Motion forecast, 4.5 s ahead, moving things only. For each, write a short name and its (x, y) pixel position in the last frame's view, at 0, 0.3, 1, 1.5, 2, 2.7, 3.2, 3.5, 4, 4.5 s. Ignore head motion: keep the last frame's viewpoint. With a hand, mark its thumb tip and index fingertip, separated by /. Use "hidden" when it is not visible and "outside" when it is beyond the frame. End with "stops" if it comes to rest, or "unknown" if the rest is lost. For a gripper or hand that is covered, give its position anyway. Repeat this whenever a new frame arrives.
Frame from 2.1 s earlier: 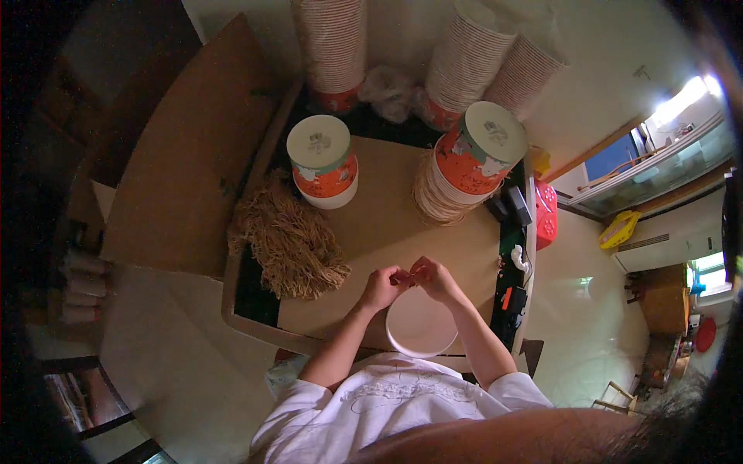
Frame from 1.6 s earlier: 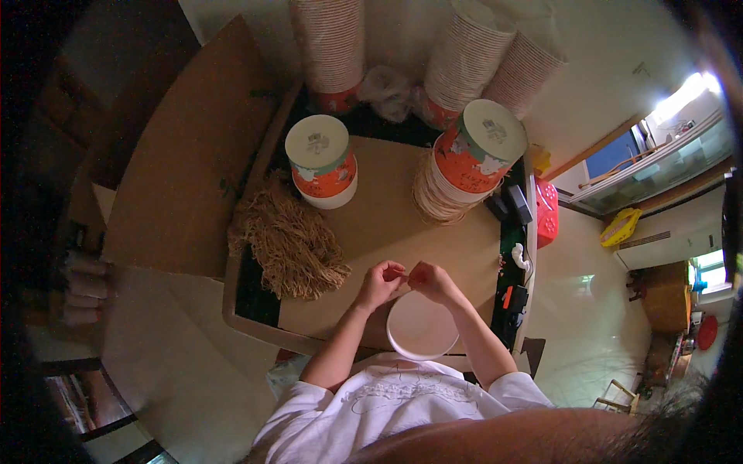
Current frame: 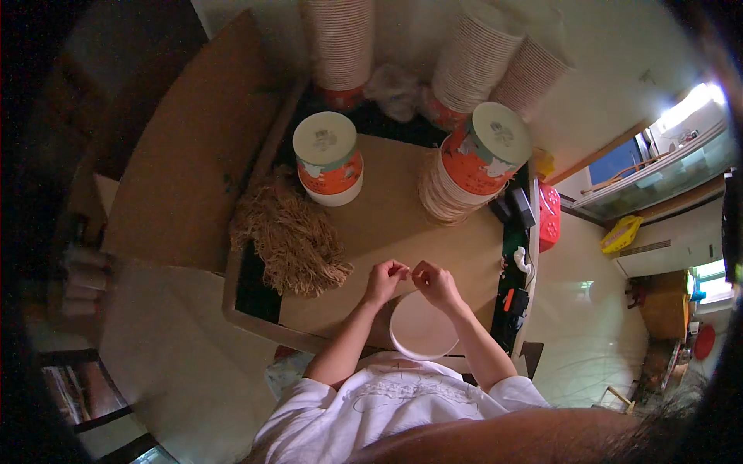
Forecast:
white paper bucket: (424, 325) (431, 322) (425, 323) (421, 326) (414, 334) (421, 343) (419, 343) (417, 342) (417, 343) (397, 314)
piece of tan twine: (410, 274) (411, 270) (419, 273) (411, 283) (416, 290) (414, 304) (421, 293) (425, 297) (428, 306) (506, 284)
left hand: (404, 268)/(406, 269) (406, 268)/(405, 268) (414, 263)/(411, 260) (401, 268)/(398, 268) (414, 286)/(413, 284) (411, 290)/(409, 287) (420, 291)/(420, 288) (419, 298)/(417, 293) (421, 312)/(424, 307) (427, 295)/(434, 298)
right hand: (417, 276)/(419, 274) (416, 272)/(417, 272) (420, 268)/(421, 273) (422, 284)/(420, 287) (424, 292)/(421, 299) (424, 304)/(422, 309) (426, 299)/(426, 303) (431, 287)/(432, 290) (441, 284)/(441, 286) (577, 254)/(575, 253)

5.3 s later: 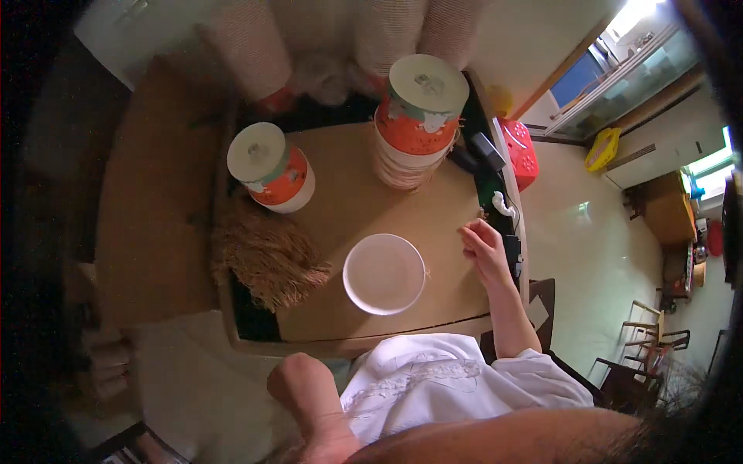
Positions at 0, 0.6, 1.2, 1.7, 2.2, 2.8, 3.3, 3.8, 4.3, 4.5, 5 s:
white paper bucket: (384, 274) (384, 274) (384, 274) (384, 274) (384, 274) (384, 274) (384, 274) (385, 273) (398, 272) (408, 275) (427, 274)
piece of tan twine: (448, 244) (448, 251) (392, 279) (383, 275) (365, 273) (372, 270) (359, 273) (349, 277) (359, 272) (372, 267) (391, 287)
left hand: (404, 285)/(407, 277) (378, 321)/(374, 317) (383, 285)/(379, 270) (380, 275)/(376, 278) (358, 273)/(359, 280) (366, 274)/(365, 272) (342, 267)/(342, 265) (340, 283)/(341, 275) (354, 275)/(354, 272) (361, 270)/(362, 268) (383, 258)/(385, 260)
right hand: (465, 230)/(465, 233) (457, 243)/(455, 246) (400, 278)/(397, 283) (388, 278)/(392, 277) (372, 278)/(372, 274) (378, 274)/(378, 273) (365, 275)/(364, 272) (355, 278)/(357, 274) (366, 275)/(368, 271) (383, 277)/(384, 267) (384, 262)/(386, 256)

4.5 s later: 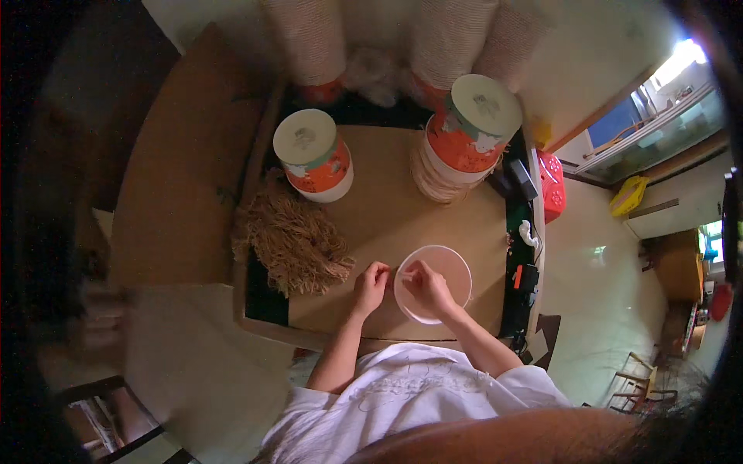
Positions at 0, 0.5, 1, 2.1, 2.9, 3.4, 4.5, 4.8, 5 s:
white paper bucket: (433, 284) (450, 287) (430, 310) (428, 326) (435, 328) (435, 328) (430, 325) stops
piece of tan twine: (396, 270) (411, 293) (420, 269) (423, 293) (432, 296) (431, 297) (426, 302) (422, 309) (418, 309)
left hand: (385, 271)/(386, 270) (409, 264)/(411, 266) (420, 261)/(418, 261) (417, 286)/(416, 283) (425, 292)/(426, 287) (424, 287)/(424, 284) (428, 286)/(428, 284) stops
right hand: (407, 282)/(409, 272) (410, 268)/(413, 262) (425, 268)/(424, 266) (426, 271)/(425, 271) (434, 288)/(430, 288) (434, 288)/(432, 290) (435, 275)/(434, 275) (443, 267)/(442, 262) (438, 279)/(432, 270)

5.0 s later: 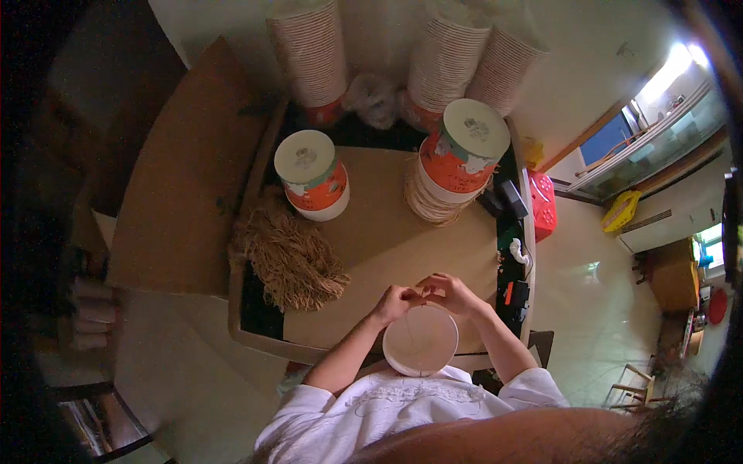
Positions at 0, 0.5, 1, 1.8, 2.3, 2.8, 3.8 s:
piece of tan twine: (410, 325) (418, 318) (417, 317) (414, 311) (404, 308) (417, 297) (407, 300)
left hand: (422, 300)/(422, 300) (421, 301)/(423, 301) (411, 295)/(415, 294) (408, 300)/(407, 298) (389, 300)/(390, 299) (415, 304)/(418, 299) (403, 297)/(408, 300)
right hand: (429, 295)/(423, 287) (429, 293)/(431, 294) (426, 294)/(429, 294) (424, 296)/(426, 294) (419, 299)/(421, 296) (423, 287)/(424, 286) (414, 302)/(416, 301)

